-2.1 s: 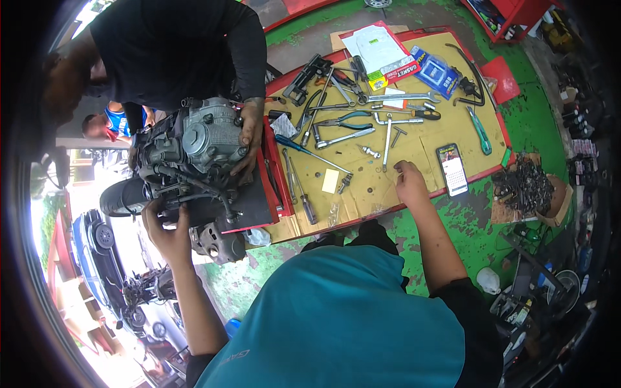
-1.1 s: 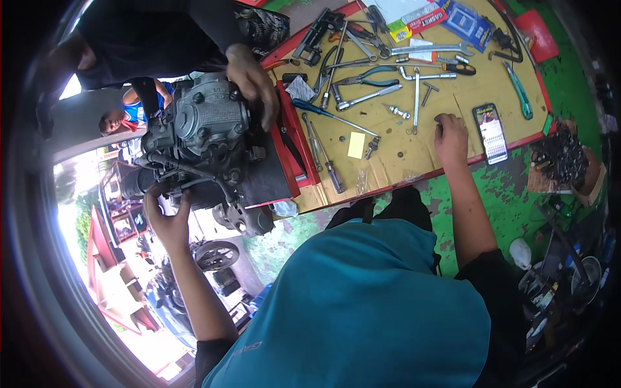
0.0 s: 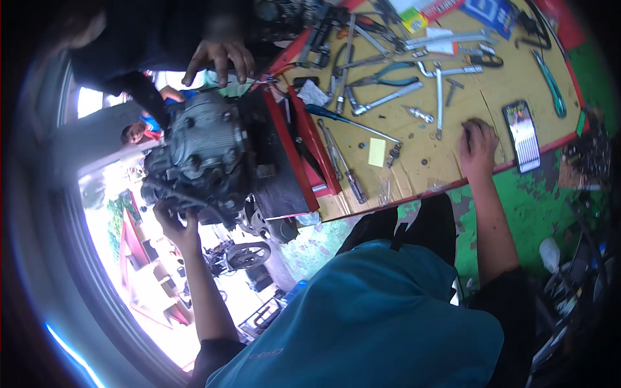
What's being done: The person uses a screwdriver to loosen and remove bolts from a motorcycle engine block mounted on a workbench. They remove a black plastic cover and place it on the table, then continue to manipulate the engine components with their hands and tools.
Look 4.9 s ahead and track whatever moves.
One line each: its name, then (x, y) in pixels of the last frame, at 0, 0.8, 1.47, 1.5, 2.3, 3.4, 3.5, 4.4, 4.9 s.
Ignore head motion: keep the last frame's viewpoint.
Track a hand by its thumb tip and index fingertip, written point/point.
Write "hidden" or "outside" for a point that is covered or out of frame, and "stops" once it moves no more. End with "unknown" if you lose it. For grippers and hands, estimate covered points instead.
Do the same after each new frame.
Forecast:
motorcycle engine with rear wheel: (197, 160) (189, 195) (224, 142) (223, 142) (205, 200) (195, 202) (196, 201) (236, 164) (213, 186)
black hose with valve assembly: (180, 207) hidden hidden hidden (212, 214) stops
left hand: (189, 208)/(170, 199) (199, 178)/(168, 168) (168, 160)/(168, 142) (169, 162)/(169, 144) (139, 196)/(145, 187) (147, 206)/(153, 199) (147, 206)/(153, 201) (154, 210)/(157, 204) (149, 203)/(159, 200)
right hand: (466, 133)/(467, 125) (209, 174)/(148, 160) (195, 145)/(170, 127) (196, 145)/(170, 127) (250, 163)/(203, 151) (210, 138)/(256, 71) (250, 106)/(293, 74) unknown

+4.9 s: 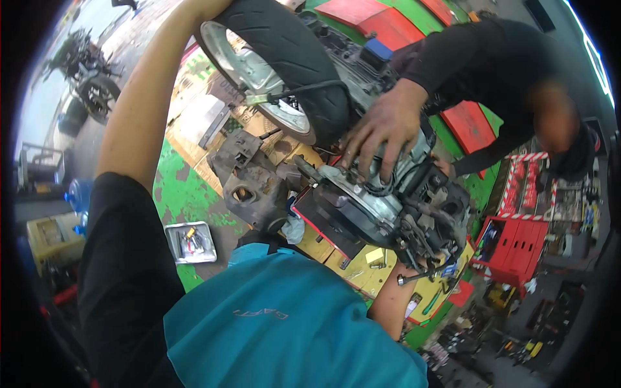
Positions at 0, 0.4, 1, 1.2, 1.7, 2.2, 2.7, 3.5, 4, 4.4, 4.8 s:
motorcycle engine with rear wheel: (359, 170) (365, 170) (362, 167) (356, 170) (357, 155) (353, 152) (350, 155) (362, 149) (367, 153) (341, 138) (353, 139)

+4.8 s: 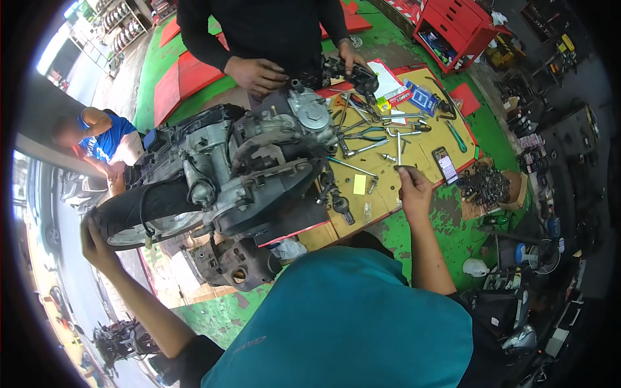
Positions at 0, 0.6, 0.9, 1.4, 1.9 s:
black hose with valve assembly: (335, 197) (340, 191) (357, 197) (375, 191) (356, 176)
left hand: (89, 220)/(91, 210) (322, 204)/(312, 187) (337, 210)/(326, 194) (369, 210)/(348, 186) (358, 234)/(321, 196)
right hand: (401, 168)/(395, 173) (346, 219)/(329, 175) (353, 224)/(335, 196) (380, 205)/(351, 189) (383, 167)/(325, 151)

